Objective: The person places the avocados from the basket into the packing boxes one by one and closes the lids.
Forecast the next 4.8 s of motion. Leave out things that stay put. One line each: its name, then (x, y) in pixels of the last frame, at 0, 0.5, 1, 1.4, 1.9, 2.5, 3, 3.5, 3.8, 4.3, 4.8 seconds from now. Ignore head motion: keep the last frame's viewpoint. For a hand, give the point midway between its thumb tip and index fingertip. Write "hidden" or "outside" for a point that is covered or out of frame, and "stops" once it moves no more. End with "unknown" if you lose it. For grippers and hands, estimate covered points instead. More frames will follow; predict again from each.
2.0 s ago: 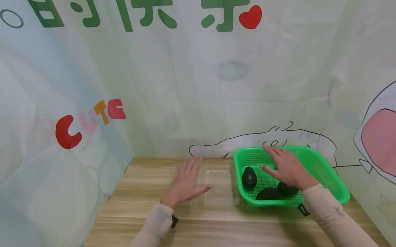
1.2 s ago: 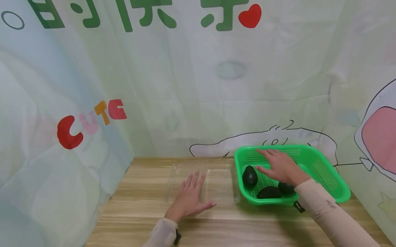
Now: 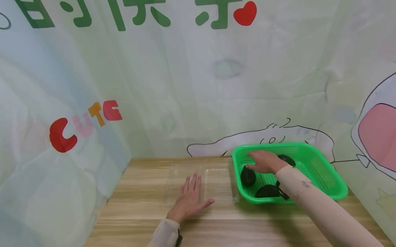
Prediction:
dark green avocado: (248, 176) (248, 176) (248, 175) (247, 174) (247, 173) (247, 173) (247, 171) (251, 170) (253, 169) (255, 170) (256, 174)
right hand: (238, 161) (232, 165) (236, 172) (236, 174) (236, 174) (237, 174) (239, 174) (242, 173) (242, 166) (246, 170) (247, 172)

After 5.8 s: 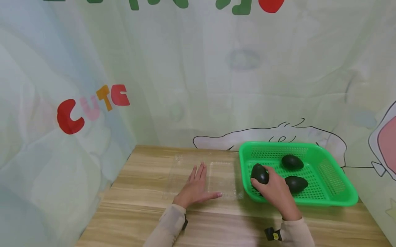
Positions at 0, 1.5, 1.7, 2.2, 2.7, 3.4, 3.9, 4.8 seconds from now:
dark green avocado: (260, 175) (241, 176) (240, 176) (235, 176) (227, 176) (221, 178) (219, 180) (213, 182)
right hand: (249, 171) (231, 172) (229, 172) (225, 172) (218, 173) (213, 176) (211, 177) (209, 182)

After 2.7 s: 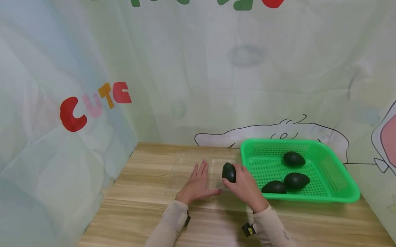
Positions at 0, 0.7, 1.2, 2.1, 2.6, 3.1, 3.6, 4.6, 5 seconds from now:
dark green avocado: (229, 174) (223, 176) (221, 177) (215, 179) stops
right hand: (220, 171) (215, 173) (213, 174) (210, 179) (218, 176) (239, 164) (257, 156) (262, 179) (261, 184)

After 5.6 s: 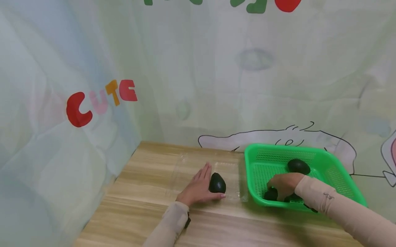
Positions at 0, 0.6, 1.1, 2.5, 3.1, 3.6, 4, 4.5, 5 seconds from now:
dark green avocado: (274, 195) (275, 194) (277, 195) (274, 192) (277, 186) (277, 182) (277, 180) (275, 183) (273, 184)
right hand: (267, 197) (269, 198) (268, 198) (264, 193) (265, 184) (264, 179) (262, 177) (260, 177) (258, 176)

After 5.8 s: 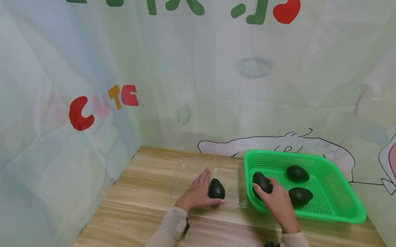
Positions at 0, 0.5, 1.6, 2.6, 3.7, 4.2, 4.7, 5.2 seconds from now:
dark green avocado: (262, 184) (255, 182) (226, 189) (228, 190) (233, 194) stops
right hand: (251, 179) (244, 177) (218, 183) (216, 185) (229, 180) (252, 170) (266, 164) (278, 167)

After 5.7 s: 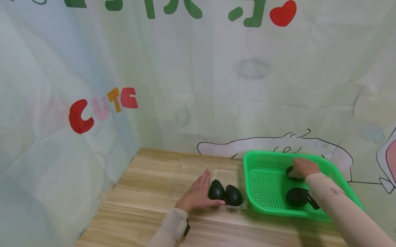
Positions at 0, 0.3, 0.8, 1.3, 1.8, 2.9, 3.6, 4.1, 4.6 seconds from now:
dark green avocado: (294, 173) (294, 174) (292, 172) (290, 173) (289, 169) (276, 163) (257, 161) (245, 162) (231, 165)
right hand: (284, 173) (286, 174) (282, 174) (282, 171) (281, 170) (269, 162) (251, 162) (239, 163) (224, 166)

